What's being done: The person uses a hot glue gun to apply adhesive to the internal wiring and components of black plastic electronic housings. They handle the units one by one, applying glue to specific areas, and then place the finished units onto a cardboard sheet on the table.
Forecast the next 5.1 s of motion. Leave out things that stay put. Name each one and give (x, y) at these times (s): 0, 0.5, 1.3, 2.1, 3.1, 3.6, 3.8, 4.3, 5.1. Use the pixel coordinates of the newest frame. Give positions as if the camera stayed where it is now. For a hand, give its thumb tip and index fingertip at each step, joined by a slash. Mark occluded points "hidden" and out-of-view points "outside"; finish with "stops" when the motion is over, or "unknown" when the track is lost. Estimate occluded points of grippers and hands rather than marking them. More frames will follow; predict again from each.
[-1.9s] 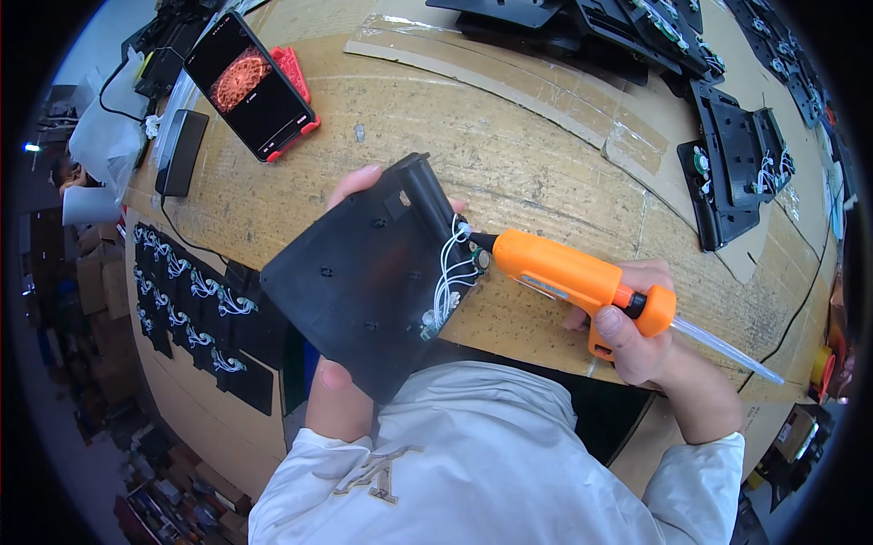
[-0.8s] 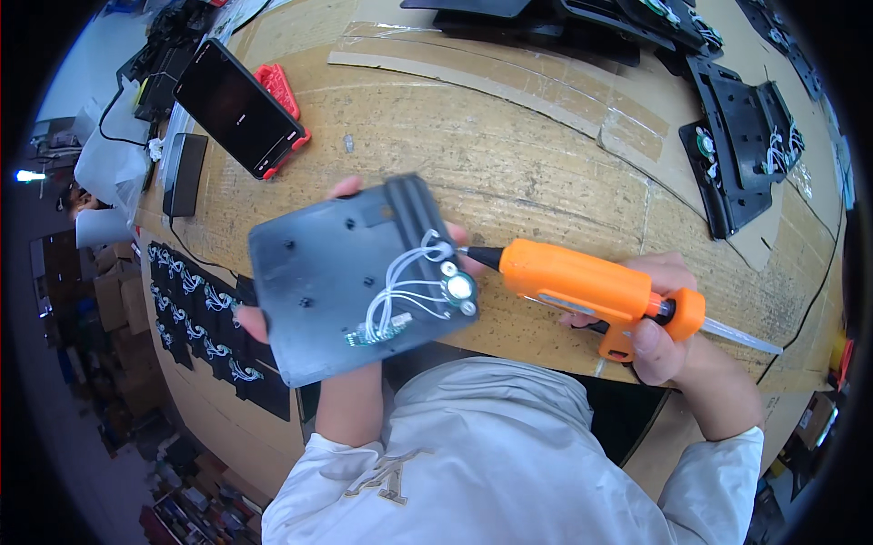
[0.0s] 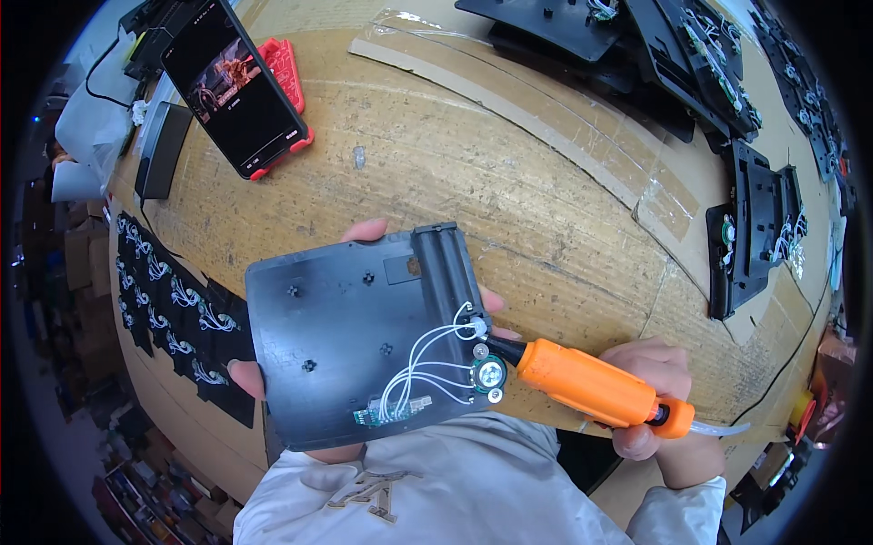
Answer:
left hand: (233, 359)/(378, 209) (229, 356)/(381, 213) (215, 353)/(389, 216) (226, 345)/(381, 208) (221, 347)/(385, 214) (222, 354)/(379, 199) (219, 373)/(370, 204) (242, 398)/(387, 207) (257, 412)/(416, 218)
right hand: (606, 458)/(599, 397) (588, 459)/(591, 401) (596, 453)/(597, 401) (607, 467)/(590, 387) (598, 453)/(593, 393) (603, 451)/(599, 396) (604, 452)/(598, 397) stops

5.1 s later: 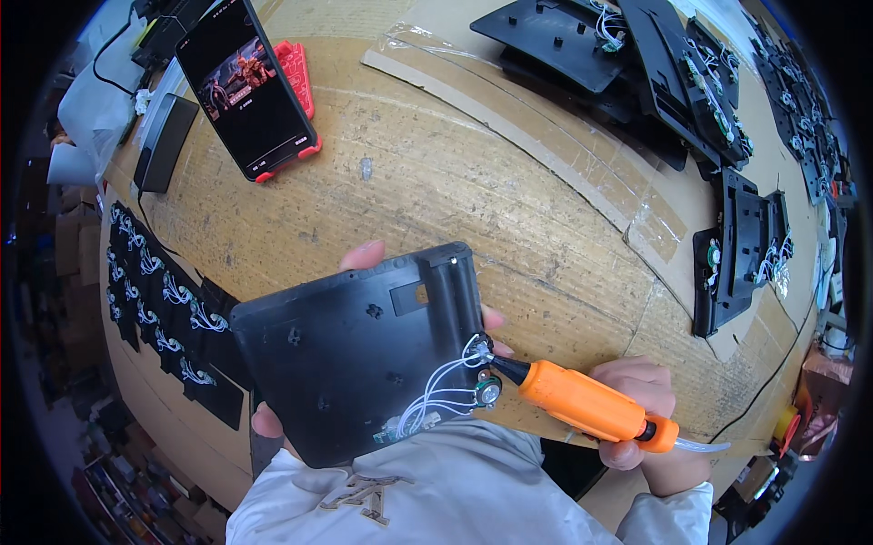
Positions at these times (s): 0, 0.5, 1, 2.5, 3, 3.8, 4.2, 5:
orange hot glue gun: (587, 401) (583, 401) (583, 399) (575, 402) (589, 394) (596, 375) (580, 372) (573, 400)
black plastic housing with white wires: (363, 353) (365, 354) (362, 357) (363, 350) (375, 374) (374, 384) (372, 390) (367, 387)
left hand: (257, 415)/(421, 232) (265, 385)/(429, 225) (264, 406)/(397, 223) (227, 402)/(356, 230) (291, 441)/(383, 236) (295, 483)/(343, 236) (292, 461)/(374, 261) (304, 469)/(366, 247)
right hand: (598, 462)/(592, 416) (592, 463)/(594, 419) (608, 469)/(591, 412) (597, 461)/(594, 416) (619, 462)/(590, 401) (615, 434)/(582, 392) (594, 433)/(576, 391) (577, 469)/(578, 411)

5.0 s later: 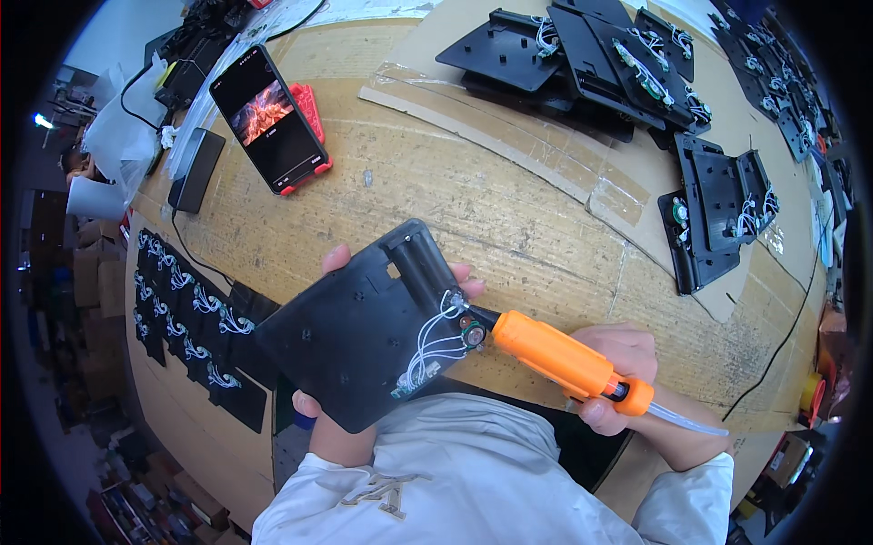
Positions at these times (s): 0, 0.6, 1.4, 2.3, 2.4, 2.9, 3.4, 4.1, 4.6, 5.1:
orange hot glue gun: (557, 354) (545, 352) (521, 333) (621, 258) (622, 249) (654, 228) (633, 255) (618, 242) (630, 228) (611, 238)
black plastic housing with white wires: (366, 327) (386, 333) (430, 329) (437, 225) (442, 224) (133, 326) (141, 349) (141, 351) (149, 348) (197, 395)
left hand: (310, 397)/(366, 226) (327, 270)/(402, 231) (464, 423)/(389, 311) (401, 286)/(407, 257) (411, 283)/(421, 261) (155, 362)/(161, 361) (153, 365)/(155, 361) (149, 367)/(151, 364) (158, 370)/(161, 368) (201, 419)/(210, 421)
right hand: (568, 419)/(567, 369) (545, 408)/(556, 366) (523, 384)/(549, 368) (635, 283)/(608, 259) (647, 280)/(619, 258) (680, 273)/(643, 205) (614, 297)/(627, 214) (606, 289)/(636, 231) (635, 286)/(669, 294) (600, 272)/(618, 220)

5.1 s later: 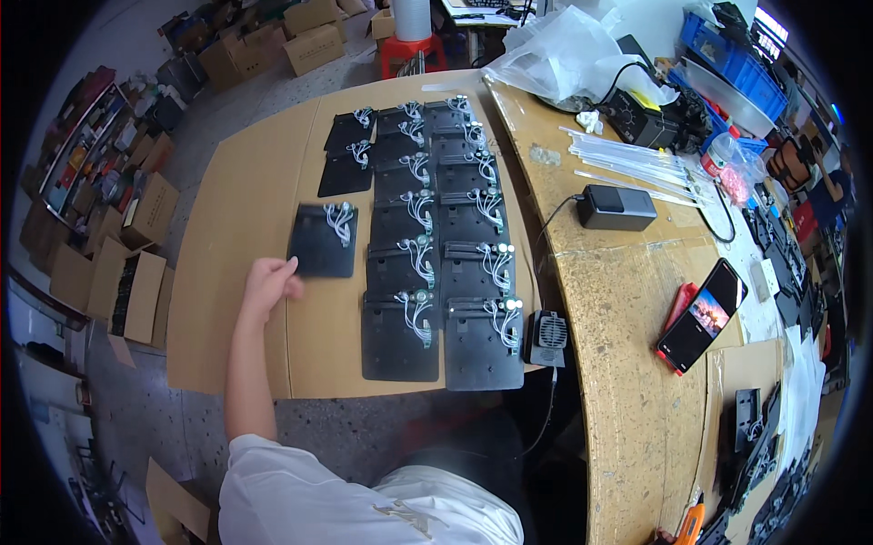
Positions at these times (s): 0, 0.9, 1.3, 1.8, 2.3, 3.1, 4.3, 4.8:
orange hot glue gun: (692, 523) (697, 498) (696, 504) (693, 521) (689, 527) (653, 506) (658, 518) (644, 531)
black plastic housing with white wires: (323, 241) (330, 256) (330, 256) (341, 199) (347, 191) (508, 306) stops
black plastic housing with white wires: (755, 464) (755, 464) (755, 464) (755, 464) (755, 464) (755, 464) (765, 467) (689, 453)
left hand: (293, 255)/(296, 267) (336, 140)/(338, 132) (307, 213)/(308, 200) (321, 184)/(321, 170) (323, 181)/(324, 169) (540, 168)/(561, 143) (770, 474)/(786, 457) (694, 452)/(715, 438)
right hand: (672, 531)/(701, 520) (678, 499)/(707, 475) (679, 499)/(707, 471) (682, 515)/(710, 481) (684, 536)/(710, 498) (654, 523)/(647, 509) (642, 537)/(645, 521) outside/(634, 540)

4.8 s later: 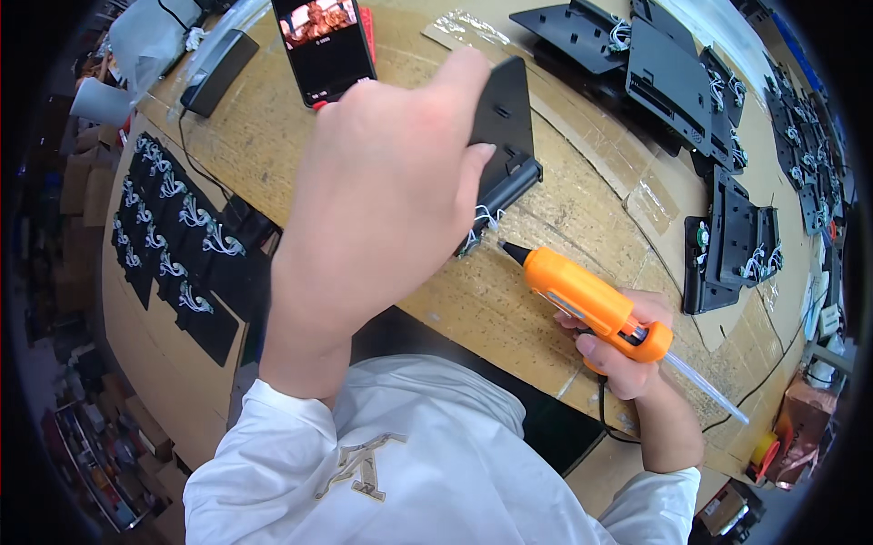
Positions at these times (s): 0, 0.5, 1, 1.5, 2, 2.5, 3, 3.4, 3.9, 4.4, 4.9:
orange hot glue gun: (582, 294) (579, 280) (575, 263) (574, 262) (577, 275) (568, 294) (556, 297) (555, 289) (552, 295) (551, 295) (541, 293)
black plastic housing with white wires: (491, 150) (490, 149) (482, 170) (471, 173) (432, 156) (376, 221) (368, 212) (356, 202) (365, 217) stops
left hand: (467, 147)/(465, 97) (457, 162)/(458, 106) (455, 142)/(458, 83) (449, 135)/(455, 67) (414, 153)/(394, 101) (364, 243)/(288, 218) (357, 237)/(285, 213) (334, 225)/(292, 200) (345, 225)/(306, 205) stops
right hand: (577, 344)/(578, 317) (575, 324)/(575, 311) (576, 305)/(569, 283) (573, 302)/(566, 283) (589, 314)/(571, 297) (576, 340)/(560, 324) (554, 350)/(559, 329) (550, 349)/(556, 322) (548, 352)/(553, 325) (545, 350)/(553, 327) (529, 351)/(561, 341)

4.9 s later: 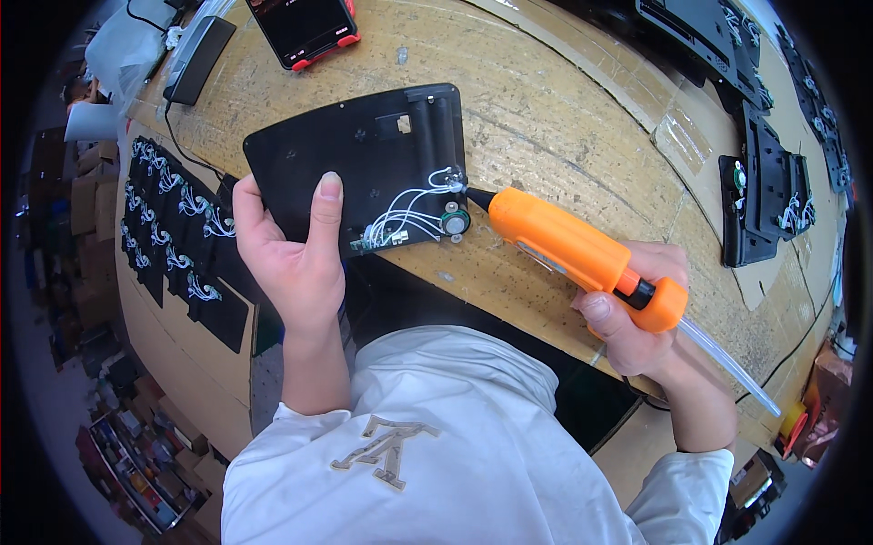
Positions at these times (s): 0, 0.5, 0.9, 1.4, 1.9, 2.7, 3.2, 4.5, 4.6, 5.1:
orange hot glue gun: (566, 243) (572, 237) (561, 237) (574, 229) (573, 245) (623, 256) (567, 312) (546, 319) (546, 317) (640, 233)
black plastic housing with white wires: (362, 170) (380, 183) (383, 182) (385, 182) (376, 181) (424, 176) (438, 178) (417, 152) (411, 145) (184, 211)
left hand: (332, 180)/(295, 163) (348, 195)/(296, 149) (349, 194)/(299, 149) (352, 194)/(302, 148) (347, 199)/(276, 145) (430, 229)/(347, 197) (447, 230)/(374, 191) (421, 207)/(363, 162) (417, 201)/(358, 157) (164, 254)/(162, 235)
right hand: (557, 311)/(593, 298) (568, 311)/(606, 296) (551, 307)/(601, 296) (569, 297)/(592, 281) (579, 318)/(590, 287) (604, 334)/(608, 282) (542, 374)/(582, 328) (539, 366)/(578, 336) (540, 361)/(579, 331) (657, 274)/(648, 246)

